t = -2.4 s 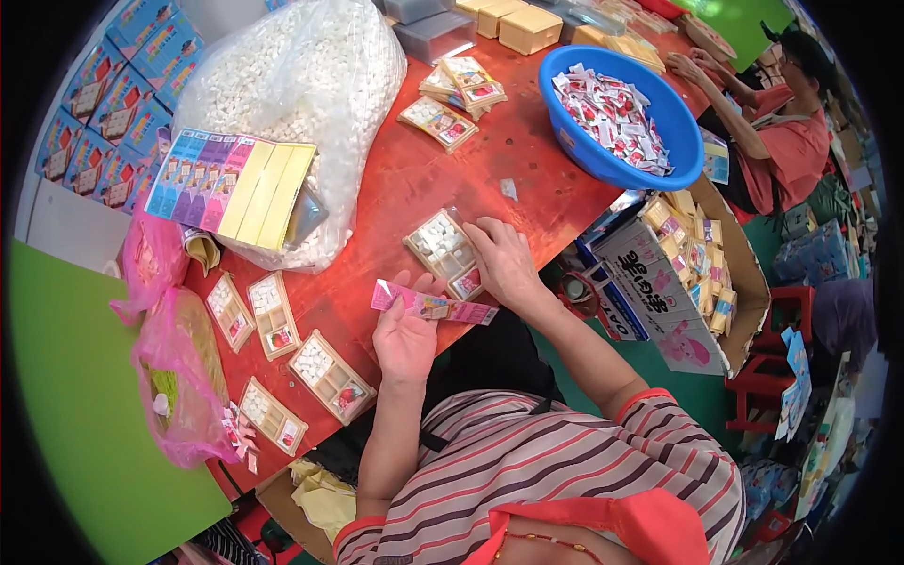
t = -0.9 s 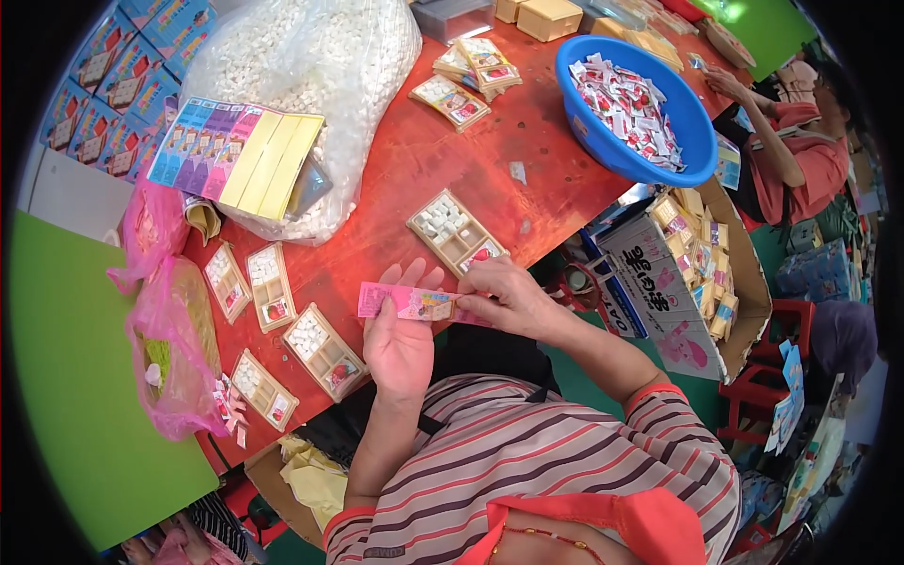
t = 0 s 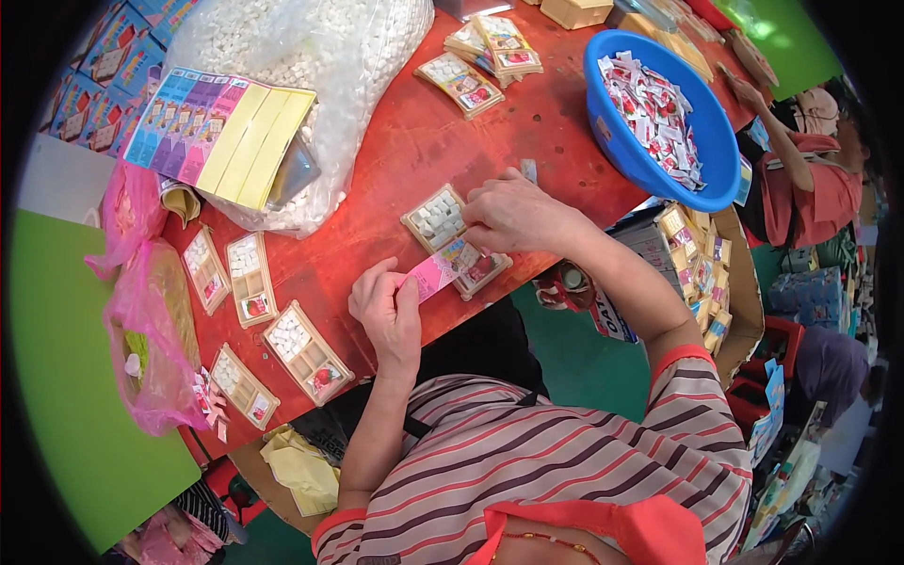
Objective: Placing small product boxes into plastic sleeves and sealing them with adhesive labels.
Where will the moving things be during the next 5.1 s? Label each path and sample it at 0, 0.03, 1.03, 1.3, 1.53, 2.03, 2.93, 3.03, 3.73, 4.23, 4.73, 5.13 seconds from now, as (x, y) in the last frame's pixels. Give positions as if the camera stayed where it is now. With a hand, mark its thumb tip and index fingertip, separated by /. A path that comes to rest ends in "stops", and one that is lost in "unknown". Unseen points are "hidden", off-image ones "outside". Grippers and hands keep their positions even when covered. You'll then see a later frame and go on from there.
beige compartment box with white tiles: (455, 242) (455, 242) (453, 235) (455, 238) (459, 234) (480, 251) (517, 268) (520, 269) (508, 276) (477, 328) (467, 363) (459, 329)
pink label strip: (452, 261) (452, 261) (458, 246) (463, 244) (470, 237) (492, 256) (522, 283) (525, 288) (526, 292) (529, 329) (490, 355) (488, 327)
left hand: (408, 280)/(406, 279) (409, 279)/(406, 278) (488, 293)/(465, 236) (489, 293)/(467, 236) (488, 290)/(468, 234) (497, 305)/(489, 253) (517, 321)/(522, 279) (520, 321)/(520, 279) (503, 291)/(513, 280) (486, 344)/(492, 317) (499, 364)/(490, 342) (465, 322)/(464, 323)
right hand: (473, 236)/(487, 233) (473, 235)/(487, 231) (473, 216)/(487, 212) (449, 200)/(445, 195) (451, 178)/(449, 177) (473, 197)/(472, 183) (533, 284)/(525, 273) (536, 287)/(529, 275) (528, 298)/(520, 282) (541, 307)/(536, 307) (493, 349)/(497, 340) (514, 317)/(518, 288)

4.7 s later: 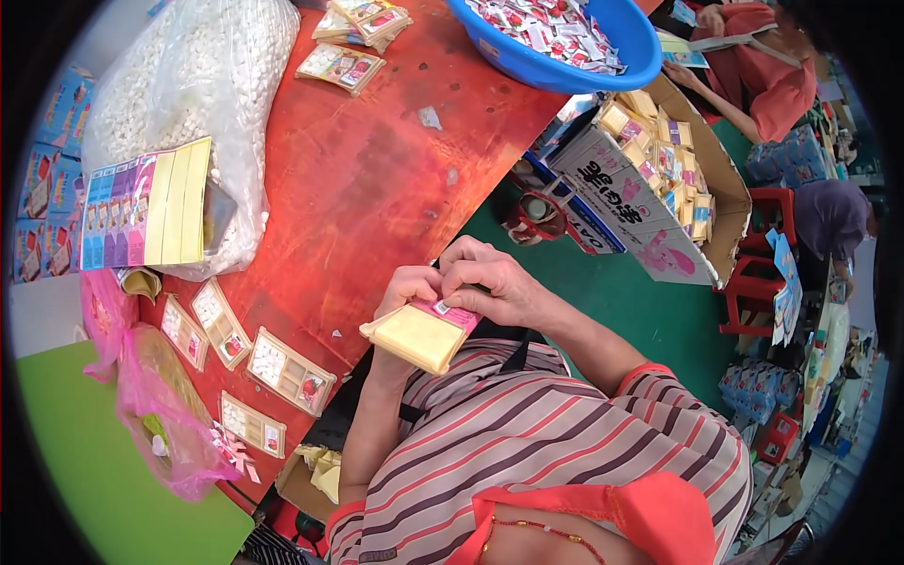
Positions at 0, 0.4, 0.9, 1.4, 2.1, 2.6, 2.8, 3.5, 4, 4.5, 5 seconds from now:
beige compartment box with white tiles: (427, 328) (406, 297) (379, 133) (343, 27) (345, 62) stops
pink label strip: (449, 312) (433, 285) (388, 137) (369, 101) (349, 64) stops
beige compartment box with white tiles: (291, 371) (291, 371) (291, 371) (291, 371) (297, 320) (302, 295) stops
pink label strip: (141, 210) (141, 210) (141, 210) (141, 210) (141, 210) (141, 210) (140, 216) (150, 219) (151, 217) (148, 229) (145, 200)
sheet of colorful adhesive labels: (147, 209) (147, 209) (147, 209) (147, 209) (147, 209) (143, 210) (141, 214) (146, 218) (146, 219) (143, 232) (156, 229)
left hand: (461, 318)/(442, 299) (406, 288)/(410, 289) (379, 247)/(364, 213) (369, 352)/(359, 329) (358, 315)/(301, 310) (261, 287)/(229, 281) (182, 263)/(183, 253) (171, 257)/(175, 254) (172, 254)/(179, 249) (171, 265)/(177, 256) (174, 271)/(180, 270)
right hand: (448, 305)/(450, 295) (455, 266)/(448, 236) (395, 145)/(391, 127) (357, 53)/(347, 30) (314, 301)/(285, 287) (224, 244)/(193, 232) (219, 248)/(205, 239) (170, 251)/(164, 248) (168, 247)/(167, 245) (169, 264)/(164, 263) (124, 194)/(135, 191)

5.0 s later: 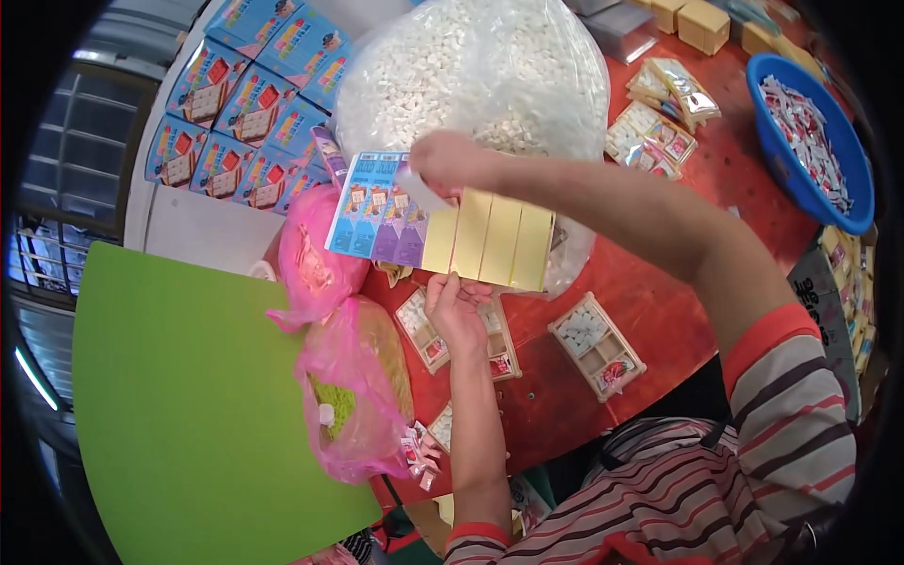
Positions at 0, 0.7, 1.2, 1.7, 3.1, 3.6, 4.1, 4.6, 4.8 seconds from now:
pink label strip: (421, 189) (667, 210) (595, 407) (604, 428) (569, 341) (587, 351) (588, 351) (587, 361) (587, 361)
left hand: (447, 275)/(455, 277) (469, 323)/(427, 303) (577, 398)/(585, 363) (580, 430)/(586, 387) (638, 389)/(618, 364) (632, 387)/(617, 364) (629, 388)/(615, 364) stops
right hand: (409, 175)/(418, 176) (717, 195)/(685, 196) (621, 391)/(610, 373) (638, 407)/(632, 397) (582, 325)/(581, 327) (598, 332)/(598, 325) stops

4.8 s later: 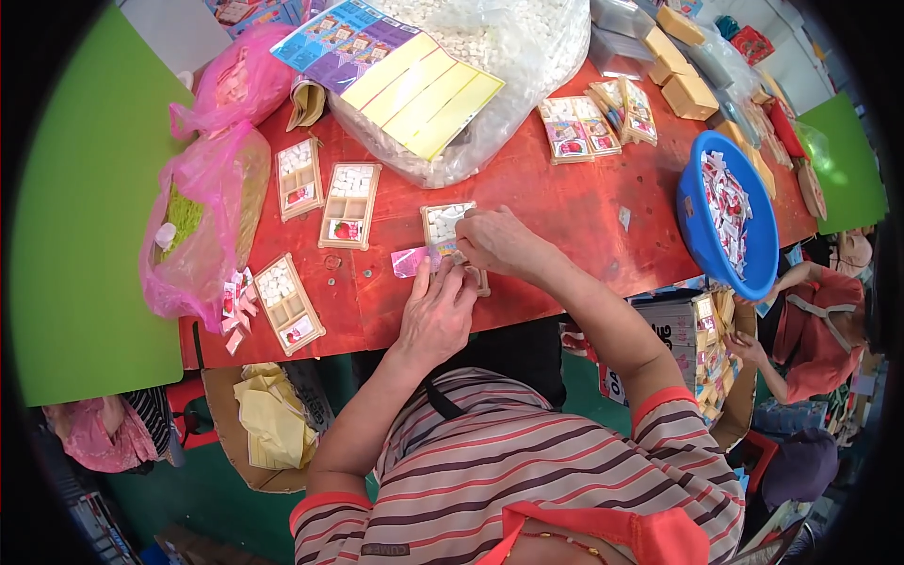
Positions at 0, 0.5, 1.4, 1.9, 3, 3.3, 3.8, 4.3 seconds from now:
beige compartment box with white tiles: (455, 250) (459, 250) (510, 292) (519, 291) (496, 287) (492, 315) (503, 356) (499, 369)
pink label strip: (445, 256) (450, 252) (506, 300) (514, 298) (505, 302) (529, 327) (512, 349) (501, 355)
left hand: (469, 303)/(471, 277) (469, 308)/(475, 269) (505, 351)/(517, 320) (508, 348)/(521, 321) (481, 298)/(486, 274) (474, 321)/(484, 308) (489, 357)/(492, 358) (502, 373)/(493, 371)
right hand: (463, 244)/(469, 243) (470, 238)/(476, 235) (515, 256)/(530, 247) (526, 265)/(525, 255) (545, 267)/(538, 257) (542, 309)/(543, 305) (518, 349)/(521, 338) (511, 368)/(512, 353)

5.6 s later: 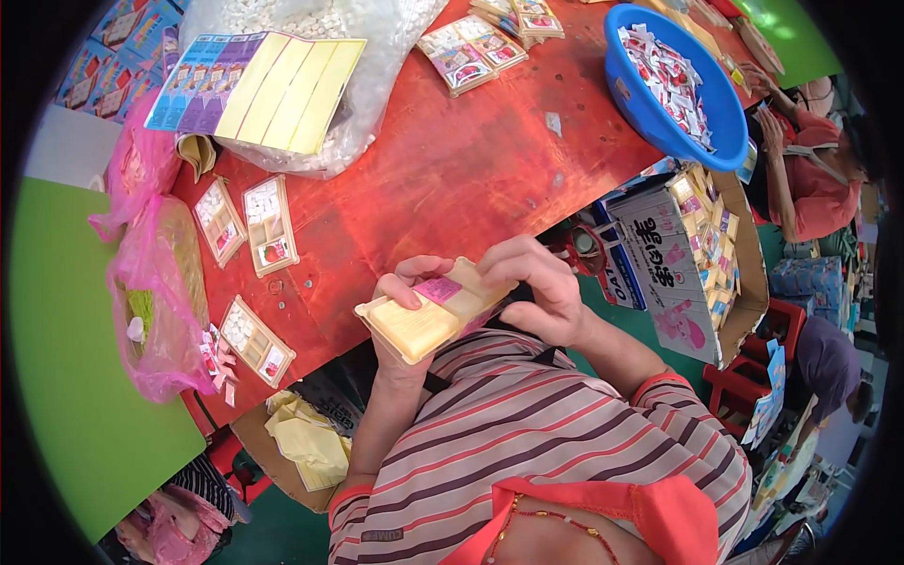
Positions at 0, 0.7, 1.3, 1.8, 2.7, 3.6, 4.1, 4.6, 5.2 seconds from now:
beige compartment box with white tiles: (435, 305) (446, 349) (431, 282) (415, 269) (410, 271) (416, 272) (414, 270) (429, 239) (410, 243)
pink label strip: (439, 291) (462, 324) (454, 287) (425, 271) (424, 271) (433, 275) (427, 278) (437, 249) (424, 258)
left hand: (404, 301)/(411, 309) (442, 332)/(447, 345) (421, 280)/(419, 245) (416, 291)/(417, 247) (409, 276)/(401, 255) (412, 275)/(406, 246) (402, 267)/(404, 240) (398, 258)/(398, 226) (401, 258)/(408, 221)
right hand: (510, 305)/(494, 275) (471, 326)/(474, 316) (457, 280)/(458, 277) (435, 283)/(438, 271) (442, 277)/(439, 243) (427, 287)/(431, 271) (424, 278)/(422, 269) (438, 259)/(441, 243) (426, 237)/(431, 227)

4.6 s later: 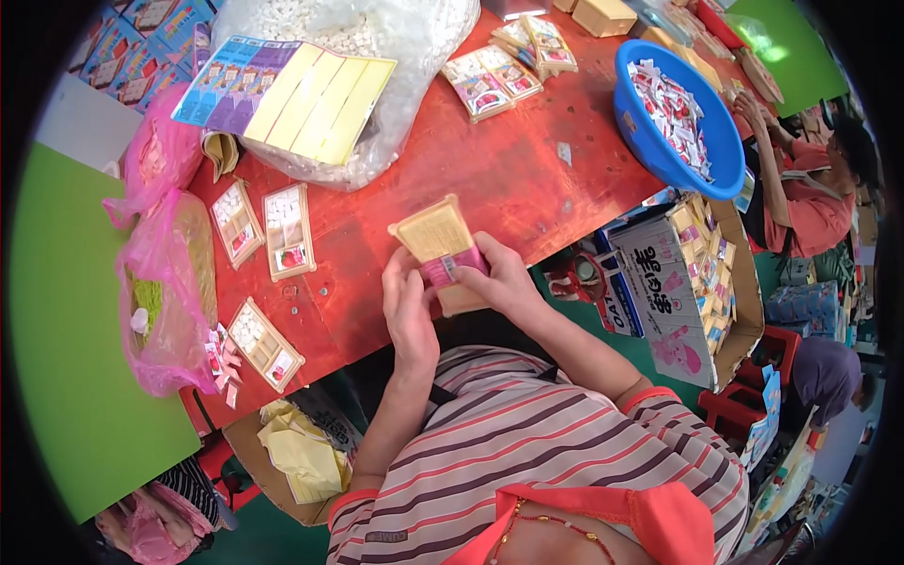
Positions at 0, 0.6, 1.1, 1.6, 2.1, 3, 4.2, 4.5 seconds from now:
beige compartment box with white tiles: (445, 257) (427, 260) (450, 249) (501, 108) (495, 74) (500, 90) stops
pink label strip: (452, 267) (439, 275) (458, 264) (504, 116) (505, 110) (505, 97) stops
beige compartment box with white tiles: (288, 232) (288, 232) (288, 232) (288, 232) (281, 231) (400, 252) (410, 222) (410, 222)
left hand: (415, 273)/(416, 243) (418, 274)/(426, 239) (437, 263)/(434, 230) (446, 254)/(446, 230) (335, 258)/(300, 237) (427, 279)/(413, 253) (265, 137)/(271, 132) (263, 136)/(271, 130)
right hand: (453, 277)/(456, 262) (443, 255)/(446, 246) (460, 246)/(458, 248) (513, 93)/(509, 97) (483, 101)/(480, 77) (408, 225)/(387, 208) (262, 130)/(260, 125) (263, 128)/(263, 124)

